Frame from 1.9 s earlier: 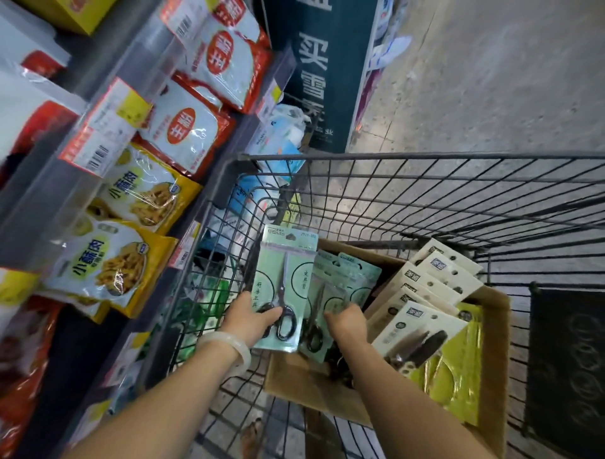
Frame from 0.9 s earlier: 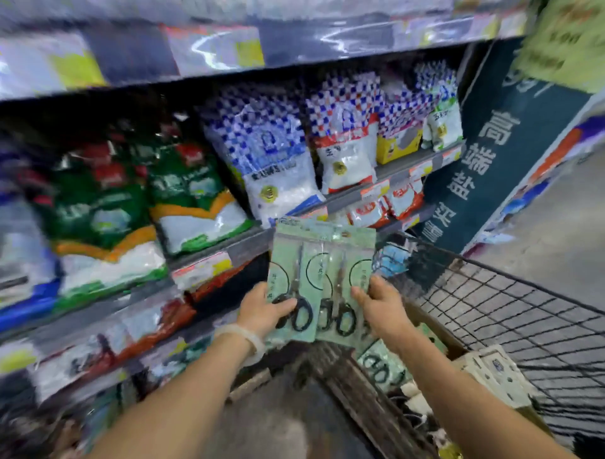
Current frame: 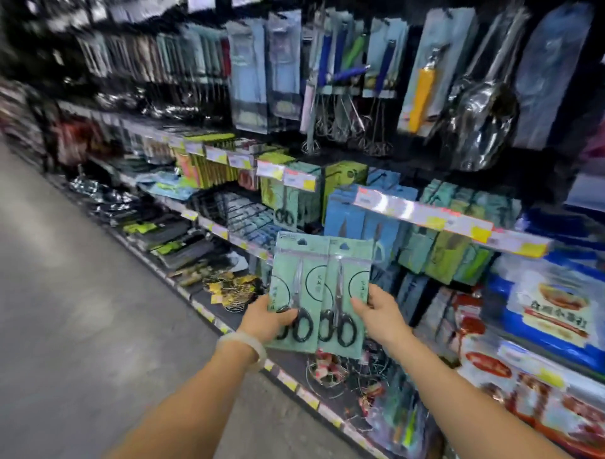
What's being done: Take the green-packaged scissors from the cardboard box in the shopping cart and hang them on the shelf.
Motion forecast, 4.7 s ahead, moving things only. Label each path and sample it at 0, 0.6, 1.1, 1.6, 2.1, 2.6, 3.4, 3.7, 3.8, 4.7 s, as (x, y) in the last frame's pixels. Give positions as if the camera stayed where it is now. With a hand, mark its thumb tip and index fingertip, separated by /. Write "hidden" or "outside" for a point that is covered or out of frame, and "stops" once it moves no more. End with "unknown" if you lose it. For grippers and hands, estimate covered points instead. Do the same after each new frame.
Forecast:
green-packaged scissors: (297, 292) (239, 238) (241, 211) (251, 218) (273, 210) (289, 202) stops
green-packaged scissors: (345, 296) (271, 238) (271, 203) (277, 193) hidden hidden hidden hidden hidden hidden
left hand: (299, 311)/(290, 305) (235, 251)/(234, 244) (233, 216)/(232, 215) (240, 222)/(241, 220) (263, 207)/(264, 202) (268, 222)/(260, 209) (431, 345)/(456, 329) outside outside outside
right hand: (352, 299)/(350, 297) (280, 239)/(279, 243) (279, 200)/(282, 204) (260, 203)/(267, 213) (273, 200)/(277, 200) (281, 214)/(299, 213) (461, 379)/(498, 379) outside outside unknown

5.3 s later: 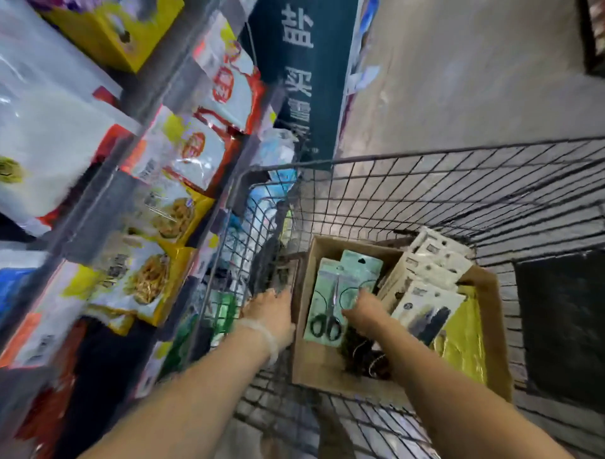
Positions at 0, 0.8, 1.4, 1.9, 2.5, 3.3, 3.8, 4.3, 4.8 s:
green-packaged scissors: (330, 303) (341, 277) (293, 277) (283, 279) (146, 435) hidden hidden hidden hidden
green-packaged scissors: (358, 278) (350, 287) (344, 293) (340, 278) (227, 372) hidden hidden hidden hidden
left hand: (296, 319)/(287, 284) (334, 293)/(309, 266) (296, 289)/(274, 285) (285, 289)/(253, 284) (164, 449)/(149, 429) unknown
right hand: (341, 308)/(357, 297) (354, 267)/(350, 262) (337, 296)/(362, 290) (347, 278)/(347, 273) (240, 352)/(231, 341) unknown

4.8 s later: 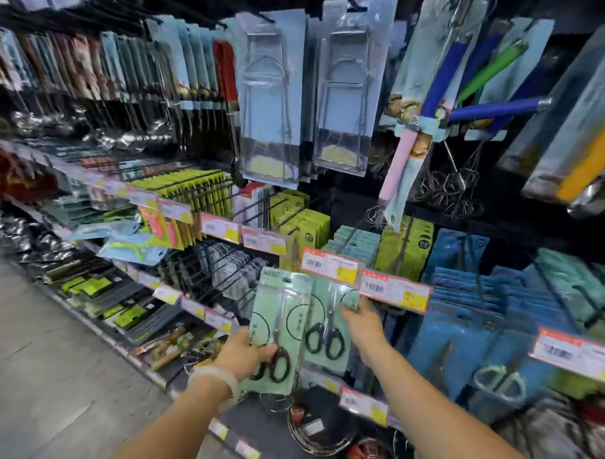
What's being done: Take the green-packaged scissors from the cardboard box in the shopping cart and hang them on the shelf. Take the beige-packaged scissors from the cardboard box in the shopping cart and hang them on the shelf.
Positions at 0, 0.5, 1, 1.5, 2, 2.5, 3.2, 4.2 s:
green-packaged scissors: (277, 330) (296, 335) (329, 313) (333, 313) (331, 290) stops
green-packaged scissors: (330, 320) (338, 297) hidden hidden hidden hidden hidden hidden
left hand: (275, 347)/(266, 337) (282, 350)/(280, 341) (320, 317)/(311, 302) (325, 323)/(304, 290) (384, 396)/(389, 351) outside unknown
right hand: (335, 302)/(349, 294) (317, 352)/(312, 343) (340, 314)/(345, 307) (343, 314)/(347, 311) (414, 424)/(427, 397) outside unknown

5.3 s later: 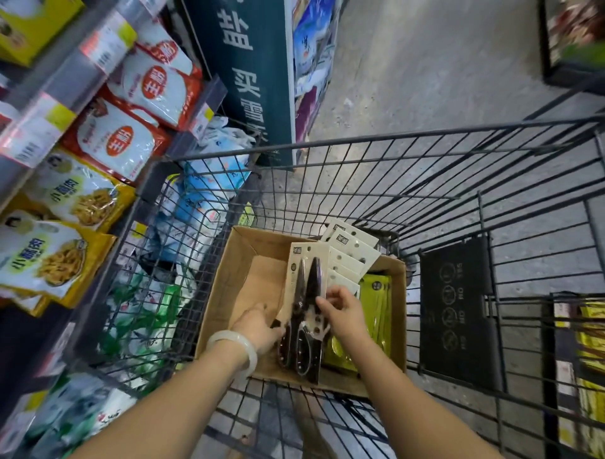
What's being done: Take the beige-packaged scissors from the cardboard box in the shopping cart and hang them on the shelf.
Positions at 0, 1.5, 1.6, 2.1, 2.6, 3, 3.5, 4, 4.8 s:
beige-packaged scissors: (306, 305) (234, 288) (224, 286) outside hidden hidden hidden hidden hidden
beige-packaged scissors: (338, 287) (317, 287) (308, 274) outside hidden hidden hidden hidden hidden
left hand: (284, 325)/(264, 301) (242, 302)/(229, 295) (237, 300)/(223, 297) outside unknown
right hand: (316, 299)/(320, 297) (323, 293)/(323, 297) (324, 274)/(322, 278) outside/(73, 308) unknown

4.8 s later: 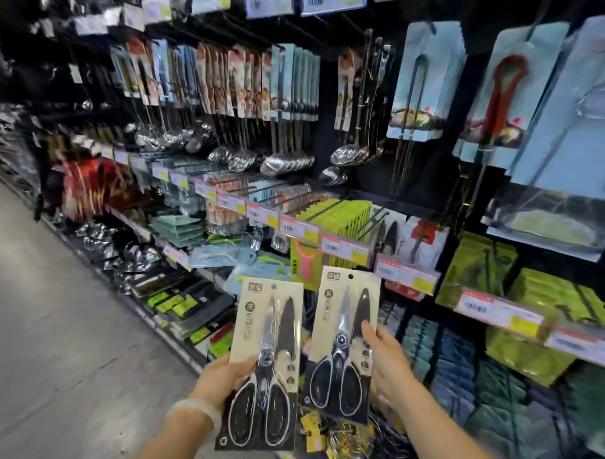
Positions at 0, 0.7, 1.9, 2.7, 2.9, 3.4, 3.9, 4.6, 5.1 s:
beige-packaged scissors: (262, 362) (270, 280) (301, 261) (326, 228) (326, 228) hidden hidden hidden hidden
beige-packaged scissors: (342, 343) (340, 303) hidden hidden hidden hidden hidden hidden hidden
left hand: (261, 359)/(258, 349) (279, 306)/(278, 303) (320, 289)/(323, 287) (327, 325)/(321, 304) (353, 348)/(358, 313) outside unknown
right hand: (359, 317)/(360, 317) (354, 290)/(357, 291) (344, 293)/(344, 284) (347, 316)/(373, 313) (359, 353)/(385, 344) outside unknown

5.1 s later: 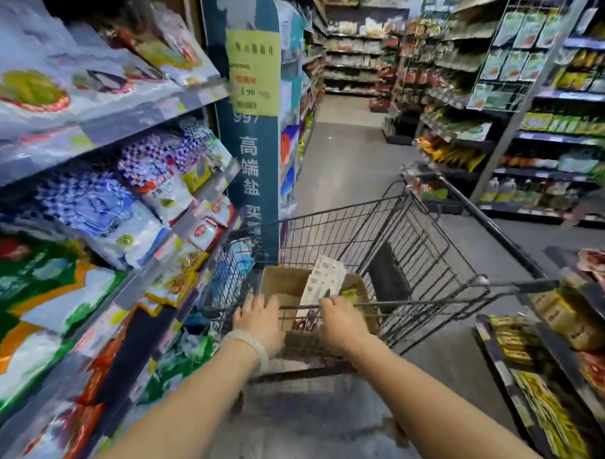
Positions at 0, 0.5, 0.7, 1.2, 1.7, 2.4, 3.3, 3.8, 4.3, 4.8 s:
beige-packaged scissors: (319, 295) (319, 295) (319, 295) (313, 303) (317, 298) (291, 288) (289, 240) (254, 278) outside hidden
beige-packaged scissors: hidden (326, 279) (326, 279) (326, 279) (326, 279) (322, 311) (318, 239) (285, 255) outside hidden
left hand: (283, 327)/(275, 292) (298, 270)/(294, 251) (297, 269)/(292, 258) (295, 296)/(292, 290) (297, 299)/(292, 292) (288, 291)/(287, 288) (294, 242)/(284, 238) (263, 283)/(250, 278) outside unknown
right hand: (318, 326)/(321, 302) (328, 273)/(333, 264) (323, 278)/(328, 275) (311, 303)/(325, 305) (318, 298)/(322, 300) (320, 310)/(329, 315) (322, 235)/(318, 230) (297, 253)/(293, 251) outside unknown

